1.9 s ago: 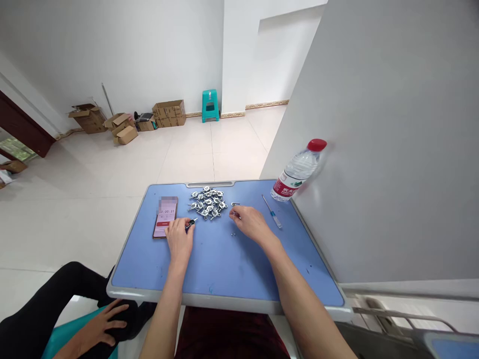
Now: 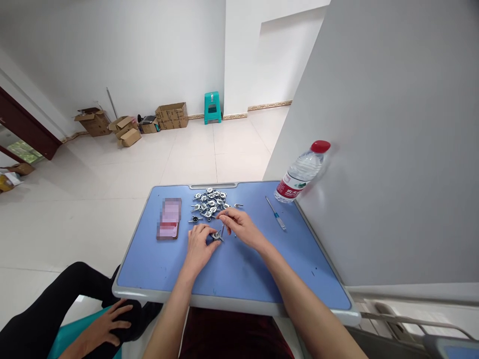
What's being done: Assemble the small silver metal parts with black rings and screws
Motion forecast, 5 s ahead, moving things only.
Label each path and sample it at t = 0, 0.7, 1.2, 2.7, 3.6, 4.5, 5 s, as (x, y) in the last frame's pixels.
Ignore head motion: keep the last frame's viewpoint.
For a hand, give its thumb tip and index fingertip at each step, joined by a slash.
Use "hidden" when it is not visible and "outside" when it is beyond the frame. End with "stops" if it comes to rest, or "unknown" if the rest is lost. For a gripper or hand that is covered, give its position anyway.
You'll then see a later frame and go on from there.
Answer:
right hand: (220, 215)/(218, 221) (217, 224)/(209, 223) (220, 223)/(211, 223) (219, 222)/(208, 218) (221, 222)/(209, 210) (220, 222)/(208, 217) (218, 224)/(206, 217)

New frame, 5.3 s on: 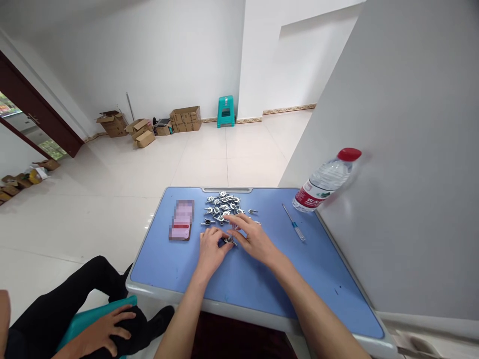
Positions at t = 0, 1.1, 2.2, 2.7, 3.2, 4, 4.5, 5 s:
right hand: (232, 227)/(222, 218) (236, 238)/(234, 241) (230, 225)/(226, 230) (229, 227)/(227, 233) (226, 227)/(217, 224) (227, 227)/(222, 230) (224, 228)/(219, 234) (226, 225)/(219, 223)

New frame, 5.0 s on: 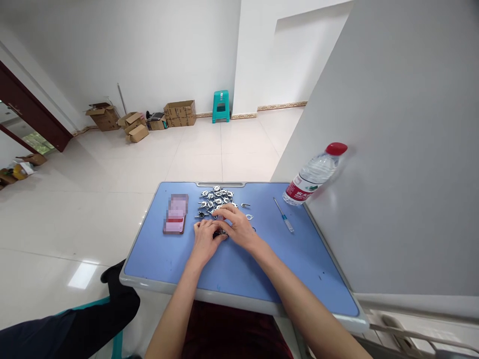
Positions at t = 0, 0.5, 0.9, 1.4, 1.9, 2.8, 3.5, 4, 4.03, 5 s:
right hand: (218, 218)/(212, 217) (221, 216)/(214, 215) (215, 226)/(205, 231) (219, 221)/(211, 218) (221, 220)/(218, 220) (222, 220)/(213, 217) (214, 225)/(207, 228) (223, 220)/(213, 218) (223, 220)/(213, 218) (224, 218)/(214, 212)

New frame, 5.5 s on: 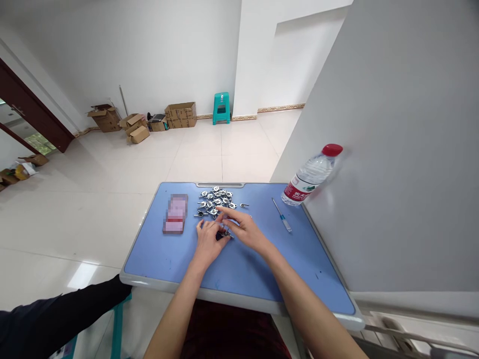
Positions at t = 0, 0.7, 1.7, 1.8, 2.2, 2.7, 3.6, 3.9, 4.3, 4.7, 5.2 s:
thin hex key: (224, 223) (226, 224) (227, 225) (227, 225) (226, 224) (226, 225) (225, 225) (239, 228) (235, 233) (231, 233) (243, 229)
right hand: (224, 220)/(212, 210) (223, 219)/(213, 210) (223, 220)/(211, 212) (224, 220)/(211, 210) (225, 222)/(213, 209) (221, 222)/(217, 215) (224, 218)/(218, 208) (234, 209)/(229, 205) (233, 231)/(230, 235) (231, 234)/(228, 237) (245, 232)/(242, 236)

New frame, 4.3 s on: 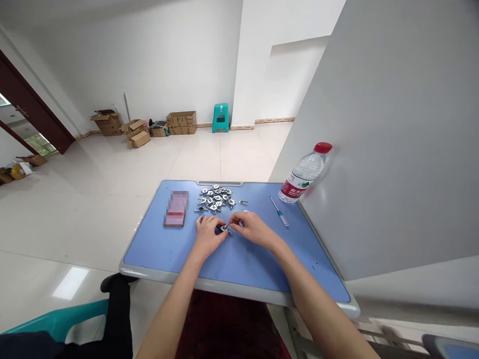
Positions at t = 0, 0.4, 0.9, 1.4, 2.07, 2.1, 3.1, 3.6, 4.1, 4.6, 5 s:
thin hex key: (234, 225) (230, 226) (242, 223) (242, 223) (243, 224) (244, 224) (230, 224) (228, 218) hidden hidden hidden
flat silver cover plate: (224, 227) (223, 227) (226, 228) (226, 227) (226, 227) (225, 227) (226, 224) (231, 217) (259, 209) (247, 211) (247, 212)
right hand: (233, 223)/(230, 227) (231, 227)/(227, 230) (244, 225)/(241, 229) (225, 225)/(222, 228) (240, 220)/(237, 223) (242, 221)/(240, 225) (232, 225)/(226, 225) (233, 218)/(230, 221) (262, 210)/(257, 212) (257, 212)/(251, 213) (230, 227)/(226, 227)

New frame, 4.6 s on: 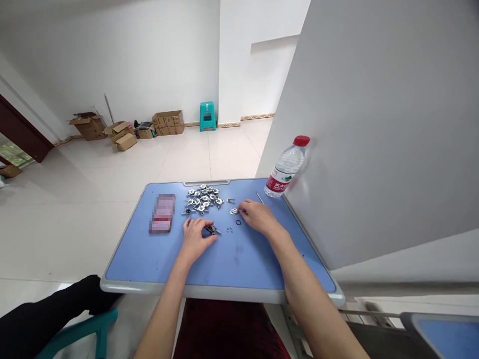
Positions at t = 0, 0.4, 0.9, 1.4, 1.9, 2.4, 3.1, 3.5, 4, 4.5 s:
left hand: (214, 235)/(214, 227) (212, 234)/(214, 229) (213, 233)/(214, 231) (211, 234)/(214, 231) (211, 234)/(213, 230) (211, 234)/(214, 227) (210, 223)/(210, 220) (209, 222)/(210, 222) (212, 222)/(212, 217) (209, 218)/(209, 215)
right hand: (244, 211)/(238, 212) (218, 229)/(213, 229) (220, 231)/(216, 233) (220, 231)/(216, 235) (218, 230)/(214, 231) (220, 226)/(214, 227) (211, 224)/(209, 226) (212, 222)/(209, 228) (211, 220)/(207, 223) (216, 211)/(212, 214)

